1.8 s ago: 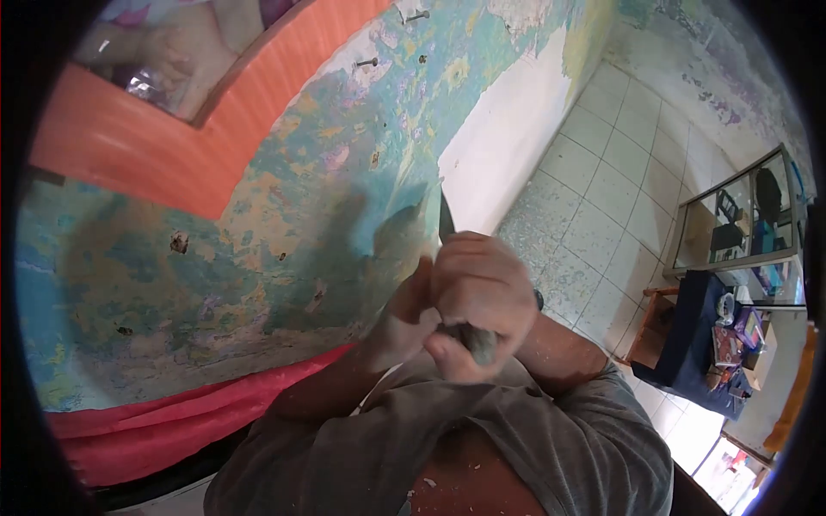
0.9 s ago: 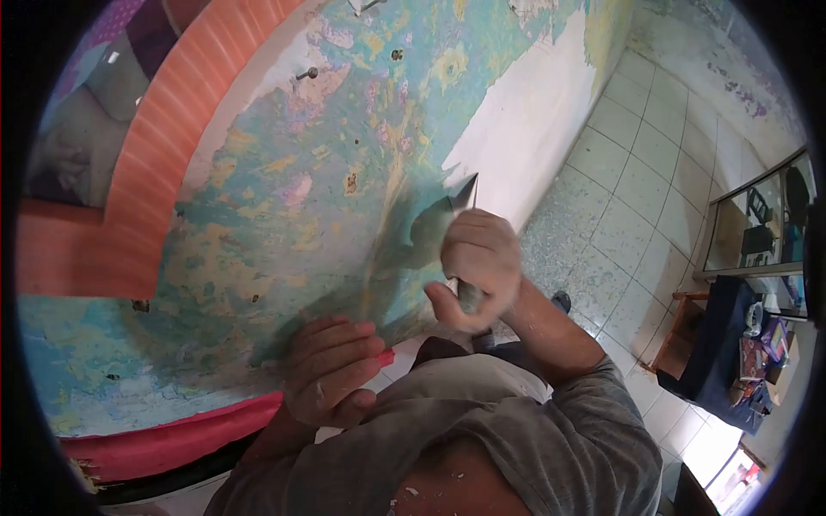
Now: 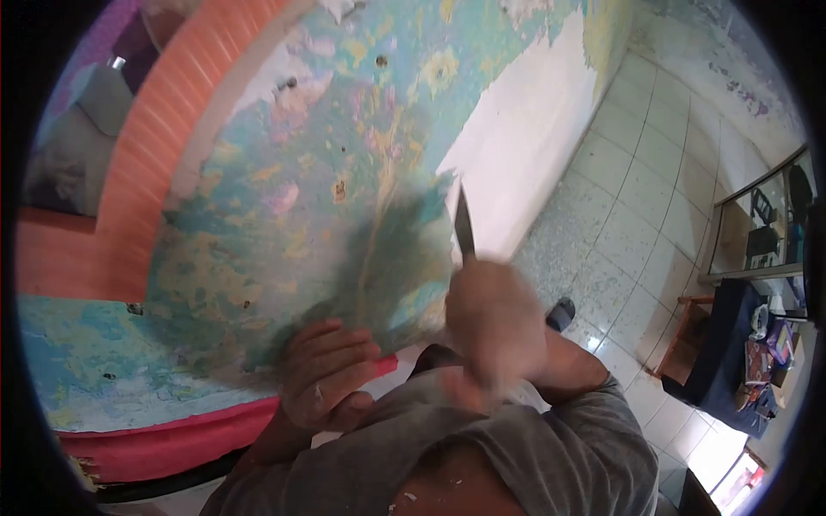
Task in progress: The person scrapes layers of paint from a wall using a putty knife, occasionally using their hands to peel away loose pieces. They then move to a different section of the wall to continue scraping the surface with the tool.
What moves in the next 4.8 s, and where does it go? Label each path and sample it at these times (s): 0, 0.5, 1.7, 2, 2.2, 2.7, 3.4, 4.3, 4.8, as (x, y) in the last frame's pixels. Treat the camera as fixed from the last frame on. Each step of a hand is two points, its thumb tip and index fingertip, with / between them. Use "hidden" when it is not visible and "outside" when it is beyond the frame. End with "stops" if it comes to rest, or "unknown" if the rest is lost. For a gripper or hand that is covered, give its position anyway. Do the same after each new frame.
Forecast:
metal putty knife with dark handle: (467, 252) (467, 228) (443, 302) (457, 293) (469, 242) (491, 184) (480, 260) (518, 137) (486, 224)
left hand: (375, 399)/(371, 366) (385, 385)/(380, 357) (383, 239)/(388, 178) (387, 232)/(389, 175) (404, 250)/(391, 172) (409, 306)/(377, 133) (442, 310)/(388, 136) (458, 282)/(403, 142) (462, 266)/(418, 151)
right hand: (429, 318)/(441, 319) (432, 318)/(443, 307) (418, 355)/(432, 346) (434, 310)/(462, 301) (434, 359)/(463, 347) (443, 254)/(456, 243) (459, 299)/(494, 284) (471, 201)/(483, 188) (466, 221)/(479, 212)

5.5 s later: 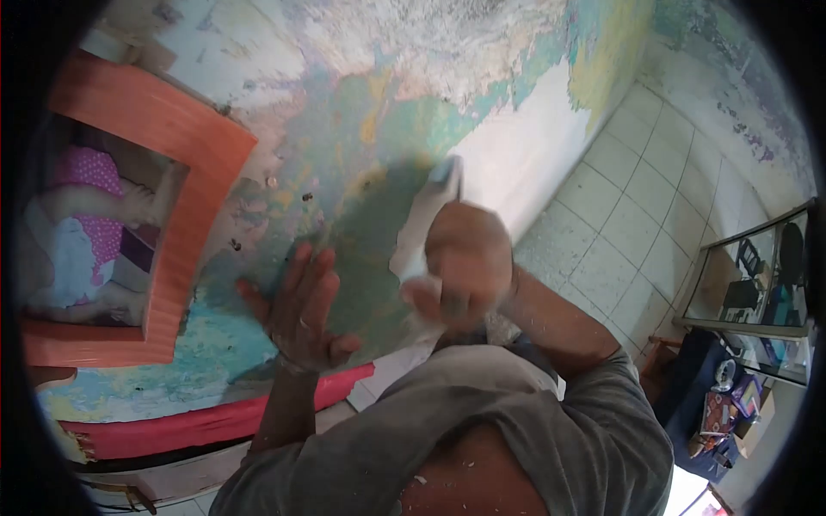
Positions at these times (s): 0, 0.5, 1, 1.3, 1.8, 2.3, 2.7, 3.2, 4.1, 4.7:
metal putty knife with dark handle: (456, 201) (439, 278) (484, 170) (473, 174) (494, 154) (453, 268) (483, 260) (550, 215) (482, 152) (486, 162)
left hand: (351, 346)/(331, 266) (357, 335)/(340, 259) (358, 333)/(340, 256) (354, 329)/(335, 254) (368, 327)/(344, 255) (444, 275)/(433, 226) (484, 264)/(490, 222) (550, 228)/(557, 206) (541, 133)/(520, 123) (543, 132)/(518, 114)
right hand: (419, 289)/(419, 277) (427, 245)/(435, 232) (441, 211)/(455, 199) (447, 269)/(459, 262) (454, 183)/(477, 181) (534, 198)/(529, 233) (517, 257)/(518, 265) (591, 237)/(588, 213) (522, 158)/(516, 146) (528, 161)/(517, 144)

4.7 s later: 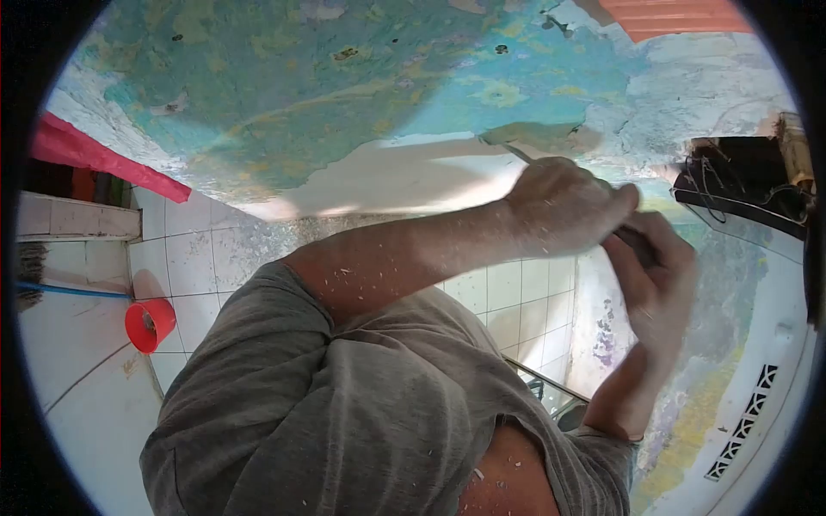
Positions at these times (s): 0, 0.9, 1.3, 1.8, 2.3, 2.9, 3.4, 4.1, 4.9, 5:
metal putty knife with dark handle: (568, 196) (544, 196) (551, 203) (559, 212) (522, 192) (543, 202) (555, 205) (549, 196) stops
left hand: (602, 225)/(608, 203) (586, 231)/(584, 211) (575, 232)/(578, 211) (591, 251)/(594, 230) (552, 230)/(550, 215) (570, 235)/(573, 218) (587, 238)/(584, 224) (588, 246)/(590, 230) (578, 236)/(578, 221) (580, 238)/(580, 220)
right hand: (613, 241)/(618, 227) (594, 248)/(595, 233) (577, 242)/(583, 234) (597, 263)/(608, 258) (554, 240)/(563, 242) (579, 243)/(582, 240) (594, 250)/(601, 245) (593, 254)/(604, 253) (587, 248)/(593, 244) (584, 248)/(590, 239)

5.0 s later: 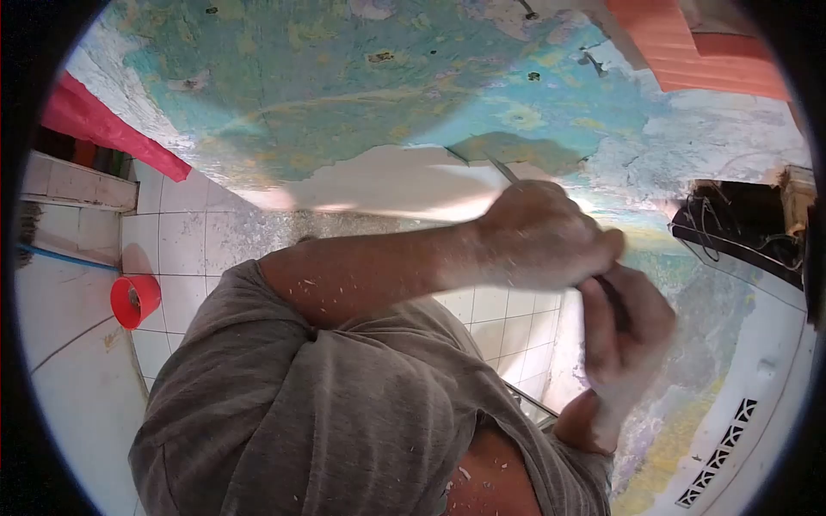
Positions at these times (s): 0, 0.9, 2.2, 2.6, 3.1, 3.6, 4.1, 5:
metal putty knife with dark handle: (550, 224) (498, 204) (496, 213) (482, 194) (455, 210) (471, 214) (481, 215) (467, 196)
left hand: (579, 263)/(581, 246) (523, 235)/(519, 222) (538, 235)/(523, 226) (523, 219)/(516, 210) (487, 239)/(486, 219) (511, 250)/(514, 234) (524, 245)/(525, 237) (507, 237)/(516, 224)
right hand: (584, 275)/(591, 267) (522, 246)/(542, 244) (509, 265)/(527, 255) (513, 234)/(530, 229) (473, 239)/(489, 230) (495, 258)/(513, 243) (506, 279)/(532, 257) (485, 237)/(502, 228)

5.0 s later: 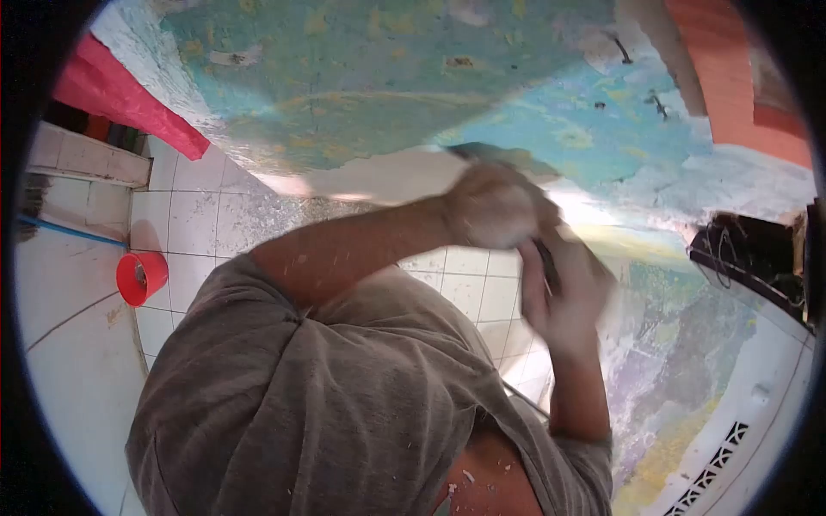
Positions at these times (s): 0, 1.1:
metal putty knife with dark handle: (510, 206) (549, 235)
left hand: (543, 249)/(552, 237) (576, 272)/(574, 262)
right hand: (527, 250)/(544, 242) (575, 281)/(592, 275)

